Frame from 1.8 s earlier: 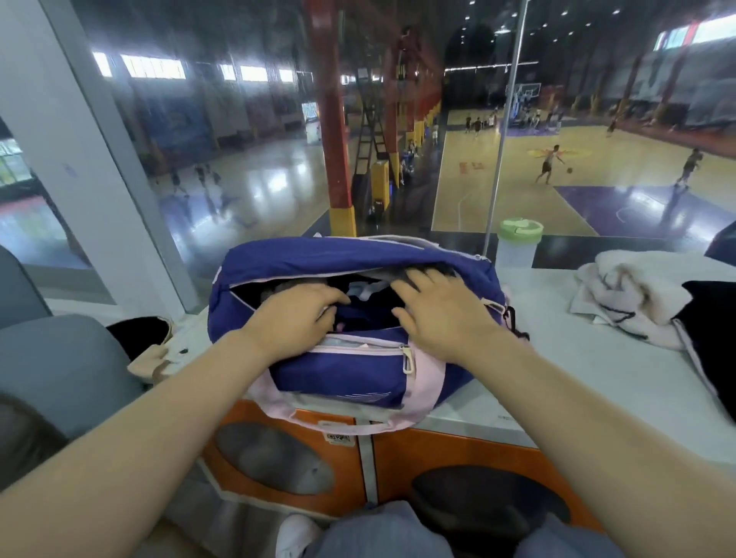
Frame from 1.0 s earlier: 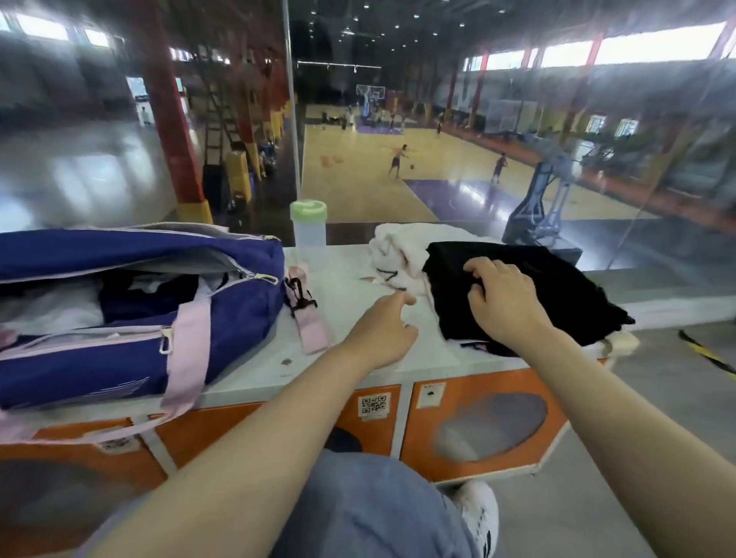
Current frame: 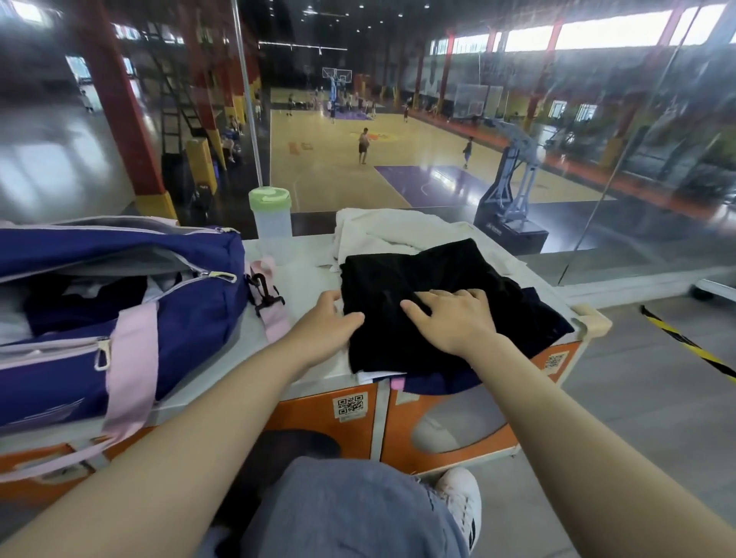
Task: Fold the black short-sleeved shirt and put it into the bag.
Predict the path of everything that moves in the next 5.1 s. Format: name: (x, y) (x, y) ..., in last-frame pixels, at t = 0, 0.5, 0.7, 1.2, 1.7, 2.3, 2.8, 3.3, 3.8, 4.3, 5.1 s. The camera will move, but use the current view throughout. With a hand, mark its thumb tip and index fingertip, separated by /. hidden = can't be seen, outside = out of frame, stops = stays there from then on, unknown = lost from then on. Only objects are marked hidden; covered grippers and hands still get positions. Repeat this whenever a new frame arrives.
black short-sleeved shirt: (437, 308) (359, 317) (357, 318) (369, 318) (366, 311) (369, 308) (326, 318) (308, 321) (306, 320) (306, 292) (196, 309)
navy jersey with white lettering: (460, 377) (409, 376) (342, 341) stops
left hand: (363, 310)/(341, 288) (318, 302)/(280, 276) (317, 307)/(281, 274) (363, 310)/(368, 291) (373, 323)/(374, 298) (373, 321)/(375, 284) (267, 257)/(322, 270) (280, 309)/(267, 288) (288, 299)/(268, 282) (284, 241)/(303, 270) (183, 242)/(203, 214)
right hand: (405, 300)/(414, 291) (329, 307)/(355, 297) (353, 290)/(348, 273) (398, 266)/(413, 242) (396, 227)/(401, 232) (397, 244)/(402, 246) (301, 234)/(298, 235) (291, 248)/(286, 249) (298, 283)/(314, 294) (320, 280)/(331, 239) (232, 212)/(226, 195)

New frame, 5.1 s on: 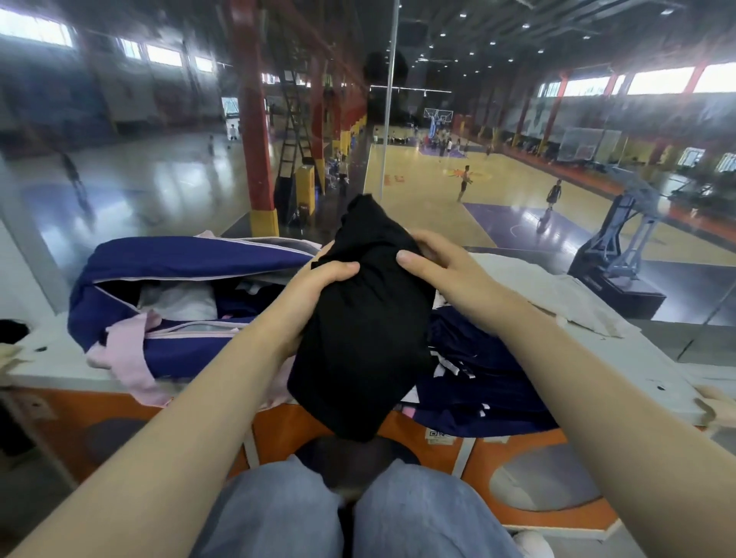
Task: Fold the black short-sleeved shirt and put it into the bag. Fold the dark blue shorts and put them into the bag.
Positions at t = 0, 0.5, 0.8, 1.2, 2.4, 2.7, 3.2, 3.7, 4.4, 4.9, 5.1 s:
blue duffel bag with pink straps: (201, 308) (201, 308) (201, 308) (201, 308) (252, 299) (253, 302) (253, 303) (247, 314) stops
black short-sleeved shirt: (363, 320) (283, 339) (243, 347) (237, 364) (259, 374) (259, 342) (296, 300) (280, 305) (311, 286) (295, 278) (306, 284)
left hand: (357, 269)/(370, 250) (278, 306)/(285, 265) (233, 313)/(231, 298) (219, 334)/(218, 304) (226, 230)/(270, 196) (232, 218)/(281, 190) (220, 222)/(268, 191) (275, 260)/(282, 252) (323, 297)/(322, 287) (317, 294)/(327, 290) (294, 274)/(311, 275)
right hand: (397, 253)/(389, 238) (326, 252)/(307, 276) (286, 273)/(294, 253) (236, 305)/(270, 254) (290, 308)/(264, 294) (249, 291)/(242, 272) (291, 249)/(293, 239) (310, 279)/(310, 275) (325, 289)/(342, 292) (335, 266)/(308, 224) (336, 284)/(311, 261)

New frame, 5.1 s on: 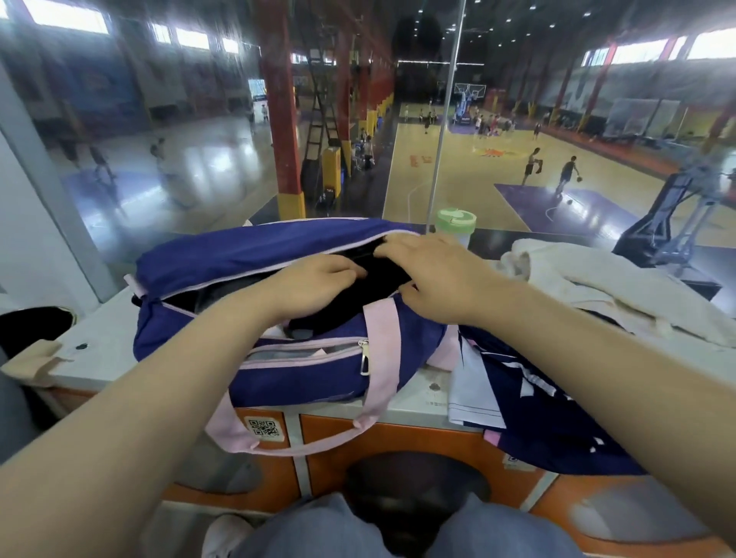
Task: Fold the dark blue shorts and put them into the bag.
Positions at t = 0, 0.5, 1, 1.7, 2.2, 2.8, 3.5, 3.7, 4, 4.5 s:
navy jersey with white lettering: (552, 403) (552, 403) (574, 389) (576, 390) (589, 386) (585, 374) (604, 369) (596, 385) (582, 405) (574, 388)
left hand: (354, 269)/(371, 271) (492, 351)/(505, 330) (618, 445)/(575, 363) (591, 410)/(570, 361) (597, 384)/(567, 345) (523, 326)/(510, 279) (520, 333)/(550, 330) (506, 378)/(535, 376) (558, 452)/(537, 407) (549, 441)/(538, 369)
right hand: (406, 283)/(374, 255) (545, 368)/(516, 326) (632, 373)/(629, 372) (584, 311)/(592, 327) (586, 299)/(584, 305) (616, 278)/(602, 283) (704, 382)/(675, 353) (709, 421)/(673, 383) (640, 482)/(630, 400) (629, 407)/(616, 359)

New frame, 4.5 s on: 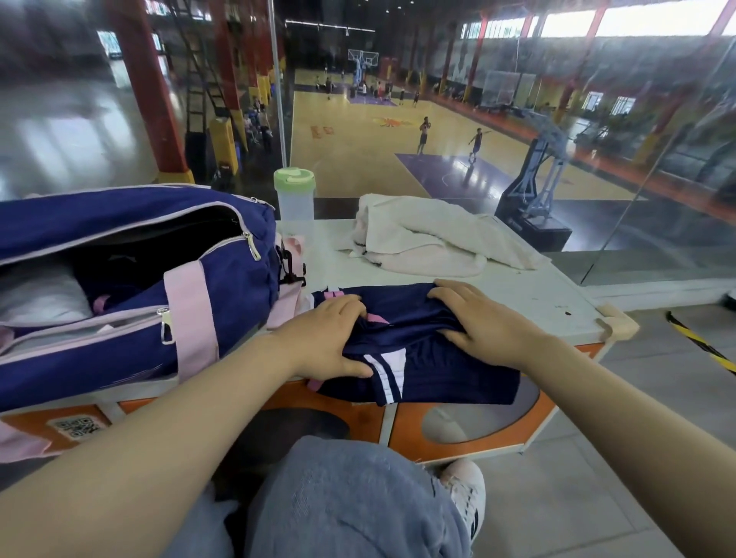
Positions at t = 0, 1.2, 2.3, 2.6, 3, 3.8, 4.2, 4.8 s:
blue duffel bag with pink straps: (124, 297) (124, 297) (124, 297) (124, 297) (124, 297) (124, 297) (124, 297) (133, 281)
navy jersey with white lettering: (405, 322) (398, 266) (375, 220) (313, 292) (214, 369) (141, 353) (151, 379) (126, 355)
left hand: (372, 370)/(367, 310) (370, 253)/(375, 256) (347, 195)/(353, 198) (288, 251)/(303, 262) (77, 340)/(138, 319) (85, 289)/(82, 264) (78, 299)/(101, 287) outside/(47, 153)
right hand: (437, 328)/(428, 290) (417, 241)/(425, 260) (385, 220)/(377, 207) (350, 284)/(333, 286) (256, 355)/(211, 343) (149, 329)/(147, 286) (144, 352)/(141, 317) (131, 319)/(125, 301)

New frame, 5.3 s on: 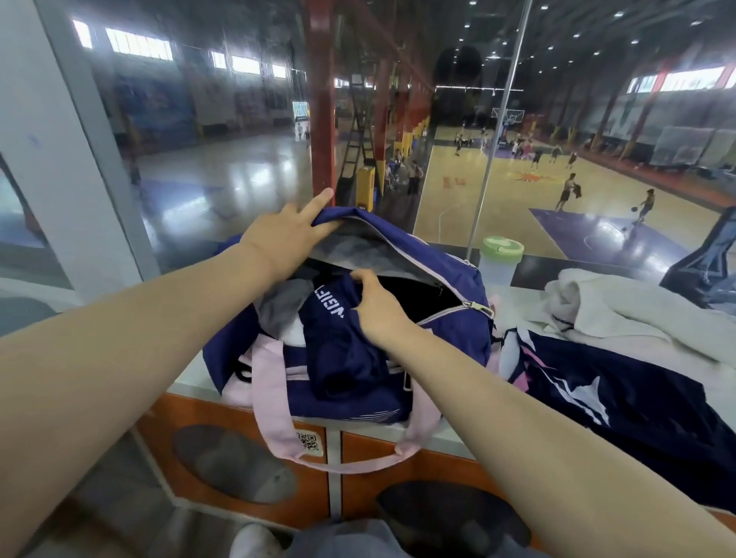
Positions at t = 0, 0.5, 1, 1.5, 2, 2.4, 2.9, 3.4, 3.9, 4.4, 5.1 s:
blue duffel bag with pink straps: (351, 322) (349, 318) (350, 319) (350, 317) (350, 325) (349, 329) (327, 318) stops
navy jersey with white lettering: (343, 339) (342, 312) (344, 307) (346, 326) (347, 319) (347, 316) (353, 311) stops
dark blue shorts: (621, 408) (621, 408) (621, 408) (621, 408) (621, 408) (621, 408) (621, 408) (606, 400) (598, 419) (589, 391) (580, 400)
left hand: (295, 242)/(348, 208) (298, 235)/(349, 200) (300, 235)/(353, 198) (298, 240)/(350, 202) (285, 253)/(340, 219) (284, 286)/(315, 251) (413, 355)/(417, 314) (614, 461)/(605, 395) (587, 466)/(605, 447) (571, 362)/(550, 358) (549, 359)/(528, 365)
right hand: (343, 308)/(347, 274) (353, 298)/(345, 276) (321, 308)/(318, 270) (327, 309)/(340, 276) (322, 317)/(328, 288) (334, 339)/(345, 312) (455, 379)/(457, 339) (644, 451)/(653, 406) (718, 512)/(673, 460) (702, 406)/(677, 402) (615, 399)/(593, 373)

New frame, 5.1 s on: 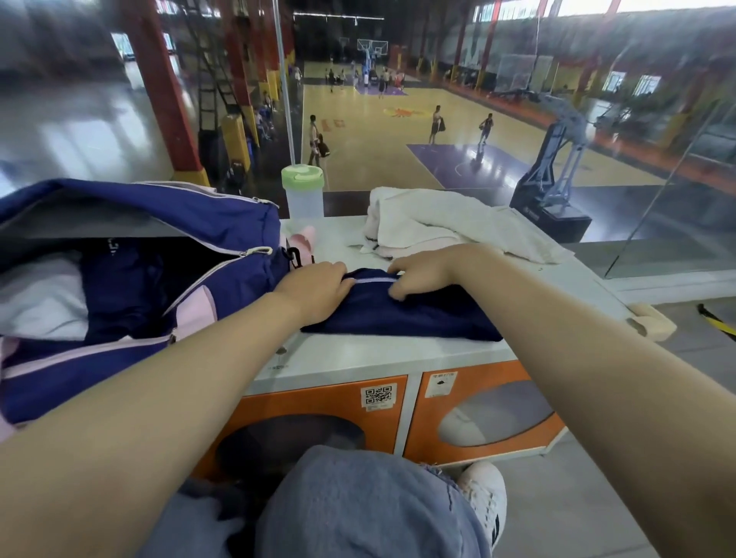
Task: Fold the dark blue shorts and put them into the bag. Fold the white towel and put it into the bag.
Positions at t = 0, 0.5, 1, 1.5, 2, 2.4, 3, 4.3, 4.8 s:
blue duffel bag with pink straps: (132, 293) (132, 293) (132, 293) (140, 294) (149, 298) (132, 295) (114, 297) (73, 306) (73, 306)
dark blue shorts: (400, 306) (412, 326) (385, 309) (149, 311) (74, 315) (57, 317) (27, 321) (7, 305) (7, 305)
left hand: (350, 277)/(335, 287) (325, 284)/(328, 283) (144, 293)/(154, 265) outside outside outside outside (237, 293)/(251, 264) (347, 320)/(367, 307)
right hand: (394, 297)/(388, 280) (377, 318)/(385, 311) (351, 289)/(345, 290) (65, 283)/(105, 284) (21, 257)/(52, 258) unknown

